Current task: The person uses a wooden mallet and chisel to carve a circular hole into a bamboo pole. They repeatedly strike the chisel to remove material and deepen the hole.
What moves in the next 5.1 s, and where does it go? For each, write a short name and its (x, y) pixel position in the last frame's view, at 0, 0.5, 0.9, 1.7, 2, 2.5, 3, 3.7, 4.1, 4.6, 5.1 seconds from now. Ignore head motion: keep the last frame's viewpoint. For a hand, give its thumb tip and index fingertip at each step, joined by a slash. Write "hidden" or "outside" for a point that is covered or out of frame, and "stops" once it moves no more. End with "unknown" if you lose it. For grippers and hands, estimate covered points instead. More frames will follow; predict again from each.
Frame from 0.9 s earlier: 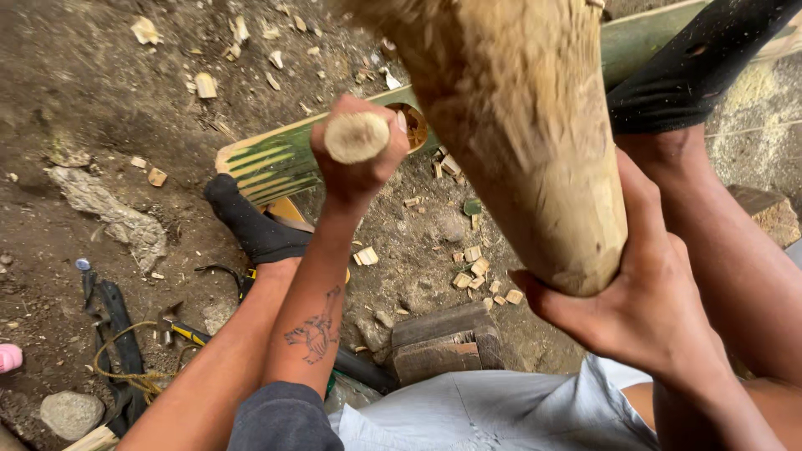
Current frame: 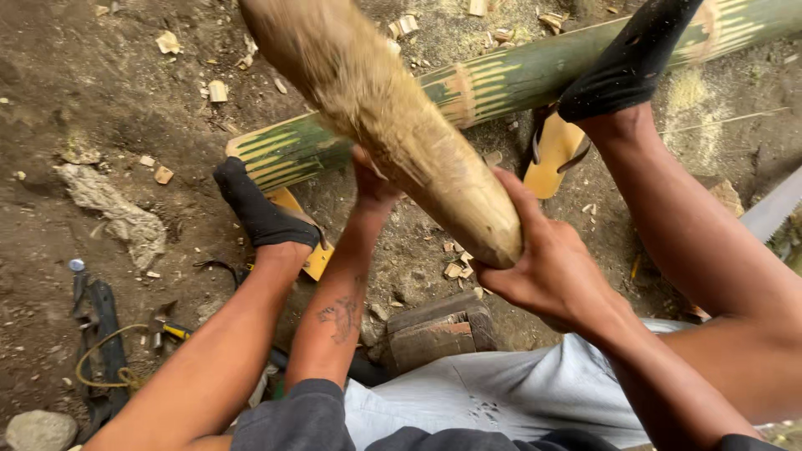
thick wooden log mallet: (376, 110) (383, 101) (497, 125) (505, 142) (487, 124) (513, 102) (384, 93) (364, 113) (410, 109) (492, 121) (489, 103)
wooden-handled chisel: hidden hidden (387, 158) (392, 129) (359, 95) (369, 90) hidden hidden hidden (423, 175) (356, 94)
left hand: (408, 139)/(397, 129) (416, 135)/(408, 134) (421, 143)/(411, 140) (420, 117)/(396, 101) (393, 76)/(381, 66) (406, 72)/(399, 73) (420, 106)/(417, 101) (432, 109)/(422, 100) (445, 127)/(438, 112) (456, 170)/(455, 172) (395, 85)/(390, 81)
right hand: (498, 274)/(510, 176) (474, 248)/(500, 158) (514, 280)/(579, 177) (502, 240)/(551, 170) (496, 221)/(535, 158) (501, 207)/(556, 116) (522, 238)/(537, 116) (517, 252)/(526, 134) (499, 241)/(517, 141) (508, 247)/(557, 160) (495, 220)/(540, 136)

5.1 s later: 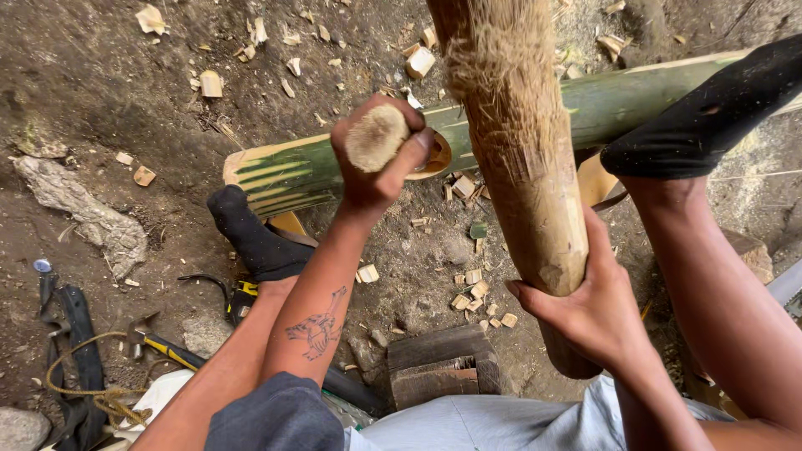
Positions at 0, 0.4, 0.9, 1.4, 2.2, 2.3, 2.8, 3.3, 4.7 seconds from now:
thick wooden log mallet: (524, 157) (593, 150) (443, 184) (491, 184) (534, 173) (540, 171) (383, 159) (400, 163) (430, 158)
wooden-handled chisel: (378, 140) (404, 153) (418, 179) (427, 197) (385, 109) (383, 135) hidden hidden hidden
left hand: (423, 134)/(418, 129) (438, 147)/(433, 150) (451, 159)/(445, 159) (460, 177)/(456, 172) (425, 102)/(414, 91) (434, 120)/(421, 119) (437, 171)/(430, 167) (443, 177)/(439, 173) (447, 161)/(444, 150)
right hand: (518, 287)/(576, 200) (558, 316)/(658, 194) (533, 372)/(602, 273) (506, 352)/(577, 275) (524, 326)/(596, 246) (530, 320)/(602, 233) (498, 328)/(523, 230) (478, 311)/(517, 238) (486, 306)/(524, 236)

